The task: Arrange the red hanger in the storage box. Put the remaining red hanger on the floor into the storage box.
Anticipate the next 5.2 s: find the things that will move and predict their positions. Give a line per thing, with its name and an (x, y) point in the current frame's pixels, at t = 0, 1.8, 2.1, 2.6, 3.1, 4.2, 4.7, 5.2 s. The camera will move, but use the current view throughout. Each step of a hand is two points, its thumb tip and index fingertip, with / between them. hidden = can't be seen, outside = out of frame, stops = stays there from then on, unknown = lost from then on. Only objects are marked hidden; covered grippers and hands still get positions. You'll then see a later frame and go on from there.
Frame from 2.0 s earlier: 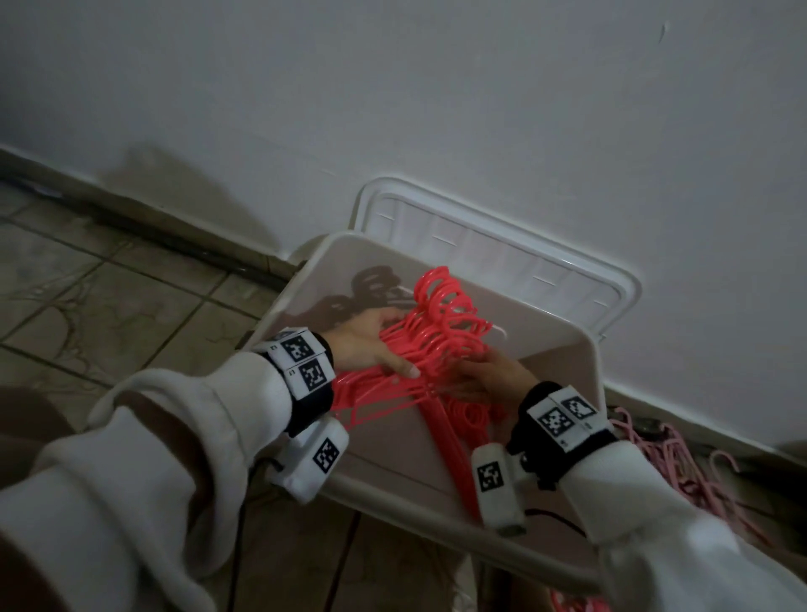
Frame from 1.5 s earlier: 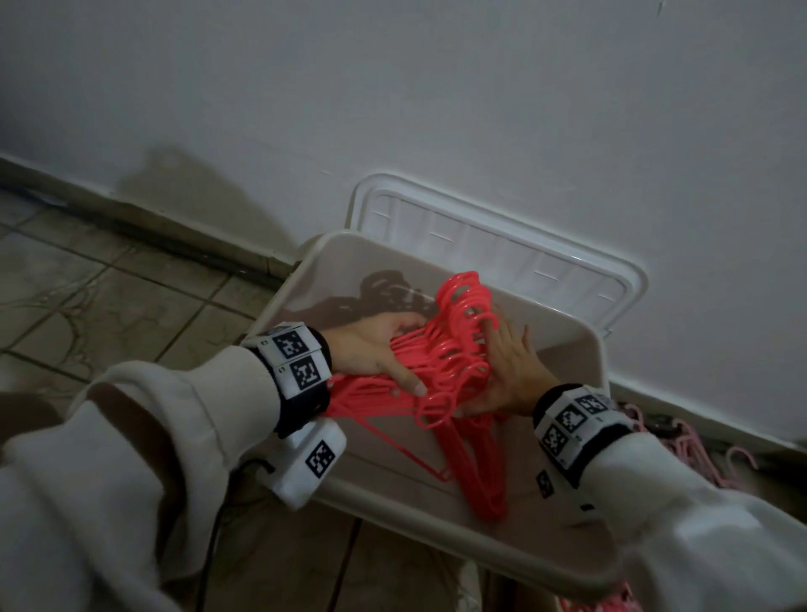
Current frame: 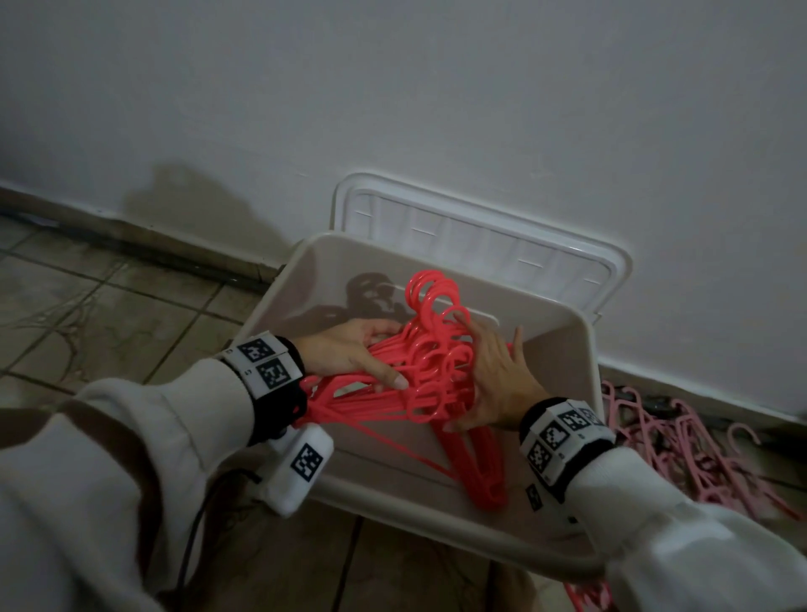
stack of red hangers: (422, 368) (349, 432) (356, 436) (353, 439) (355, 437) hidden hidden (358, 437)
red hanger: hidden (434, 345) (434, 345) (433, 342) (417, 342) (452, 347) hidden hidden
left hand: (404, 387)/(421, 350) (326, 401)/(328, 394) (347, 369)/(348, 372) (351, 397)/(354, 398) (352, 394)/(355, 395) unknown
right hand: (440, 430)/(455, 315) (371, 424)/(363, 421) (384, 432)/(374, 418) (452, 343)/(454, 339) (432, 338)/(428, 337) (467, 349)/(473, 356) unknown

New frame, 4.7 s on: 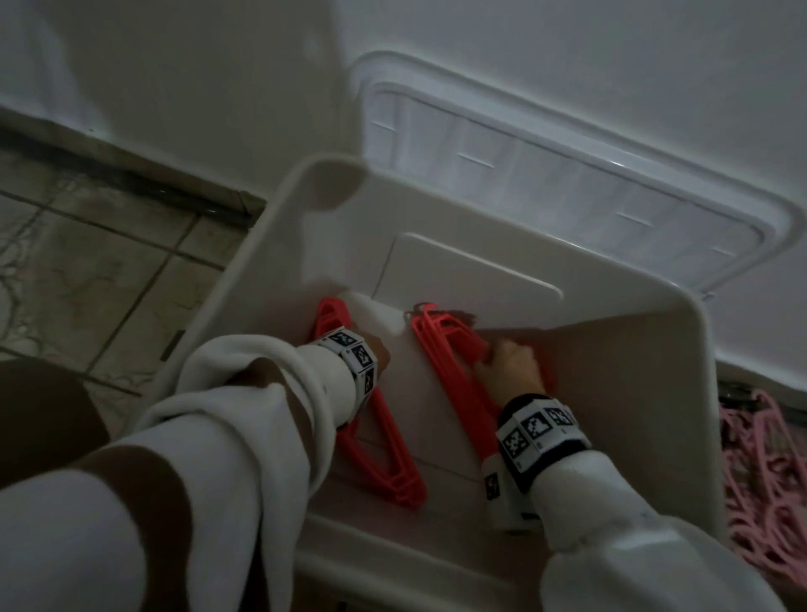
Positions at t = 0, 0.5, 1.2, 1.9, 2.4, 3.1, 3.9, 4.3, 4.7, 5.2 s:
stack of red hangers: hidden (369, 427) (386, 430) stops
tangled bunch of red hangers: hidden hidden hidden (688, 587) outside outside outside outside outside outside

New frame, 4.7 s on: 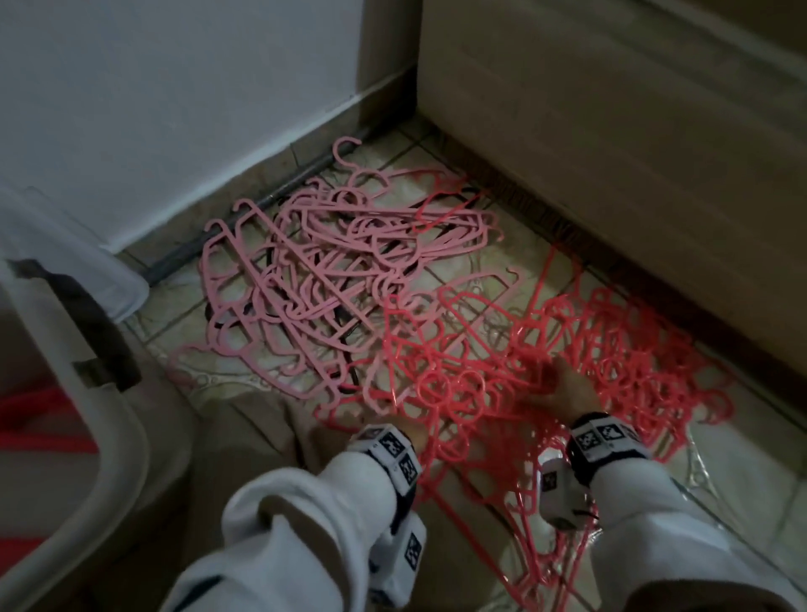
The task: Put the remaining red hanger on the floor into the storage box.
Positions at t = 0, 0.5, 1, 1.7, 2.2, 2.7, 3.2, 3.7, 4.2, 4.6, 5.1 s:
tangled bunch of red hangers: (467, 391) (463, 378) (461, 380) (469, 336) (392, 335) (499, 330) (405, 92) hidden hidden outside outside
right hand: (510, 399)/(535, 368) (475, 403)/(483, 391) (467, 421)/(480, 395) (485, 382)/(500, 377) (417, 403)/(441, 400) (535, 408)/(545, 385) (420, 197)/(448, 170) unknown

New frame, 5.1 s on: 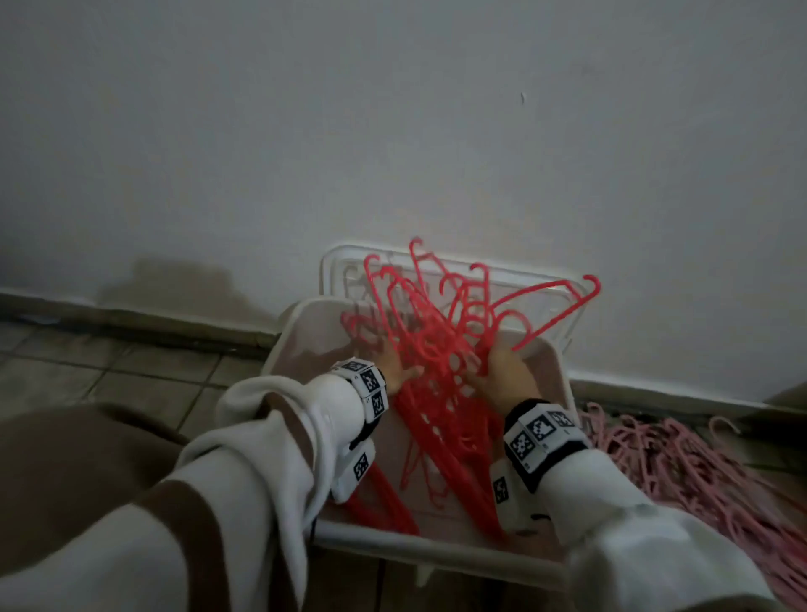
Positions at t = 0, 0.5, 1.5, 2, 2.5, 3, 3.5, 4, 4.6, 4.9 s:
tangled bunch of red hangers: (448, 341) (426, 408) (406, 418) (422, 425) (420, 419) (420, 419) hidden hidden hidden hidden
red hanger: hidden hidden hidden hidden hidden (454, 370) (479, 367) (477, 364) (478, 368) (475, 370)
red hanger: hidden hidden hidden hidden hidden (402, 392) (414, 423) (404, 428) stops
left hand: (427, 364)/(397, 338) (378, 364)/(373, 360) (391, 380)/(388, 378) (376, 382)/(396, 356) (385, 371)/(386, 366) (372, 334)/(377, 335) (389, 352)/(382, 341) (427, 386)/(411, 382) (407, 384)/(411, 383) (403, 378)/(402, 383)
right hand: (460, 371)/(486, 340) (466, 416)/(469, 413) (420, 395)/(418, 391) (441, 369)/(438, 367) (445, 394)/(442, 353) (447, 360)/(441, 318) (461, 335)/(461, 302) (456, 327)/(457, 299) (460, 334)/(464, 306) (459, 338)/(469, 319)

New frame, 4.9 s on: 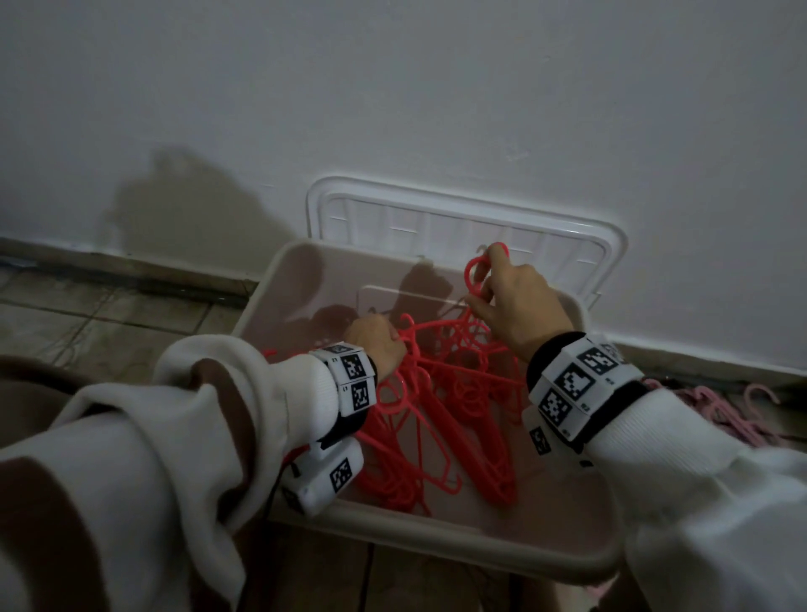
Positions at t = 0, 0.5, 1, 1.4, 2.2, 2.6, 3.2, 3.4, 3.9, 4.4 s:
red hanger: (482, 331) (472, 336) (485, 326) (488, 316) (467, 306) (462, 310) (461, 315) (459, 317) (460, 360) (427, 370)
red hanger: (391, 394) (394, 395) (391, 382) (411, 367) (410, 372) (403, 379) (393, 383) (377, 363) (364, 370) (347, 372)
left hand: (398, 337)/(398, 342) (390, 331)/(393, 328) (388, 322)/(385, 327) (401, 319)/(409, 320) (407, 321)/(416, 319) (407, 322)/(416, 332) (401, 350)/(418, 347) (407, 325)/(414, 314) (375, 312)/(385, 314) (351, 305)/(358, 307)
right hand: (465, 292)/(477, 269) (446, 315)/(457, 279) (478, 292)/(493, 256) (487, 281)/(524, 248) (472, 301)/(483, 284) (472, 294)/(483, 280) (470, 300)/(480, 287) (469, 304)/(480, 292) (459, 339)/(444, 331) (392, 347)/(396, 326)

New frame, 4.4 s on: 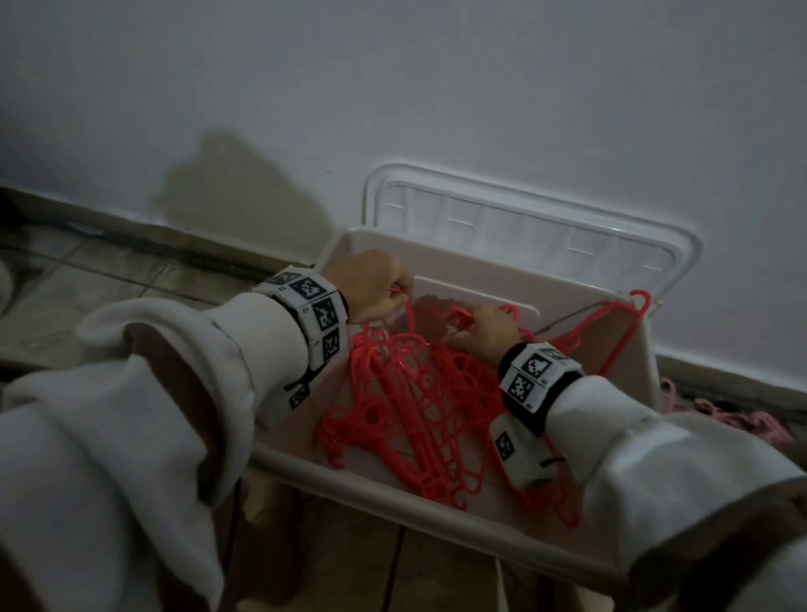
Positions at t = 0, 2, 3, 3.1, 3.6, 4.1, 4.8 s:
red hanger: (473, 366) (467, 372) (504, 345) (509, 339) (542, 287) (525, 314) (522, 323)
red hanger: (397, 360) (395, 357) (423, 349) (431, 344) (452, 319) (488, 341) (488, 334)
red hanger: hidden (416, 303) (467, 261) (478, 259) (502, 259) hidden hidden
left hand: (407, 294)/(413, 296) (379, 382)/(369, 383) (408, 341)/(411, 342) (419, 333)/(421, 328) (445, 289)/(459, 287) (488, 328)/(496, 323) (485, 323)/(496, 274)
right hand: (439, 339)/(444, 319) (438, 338)/(442, 329) (490, 304)/(494, 307) (498, 303)/(502, 302) (543, 265)/(552, 262) (508, 300)/(521, 312) (500, 295)/(498, 302)

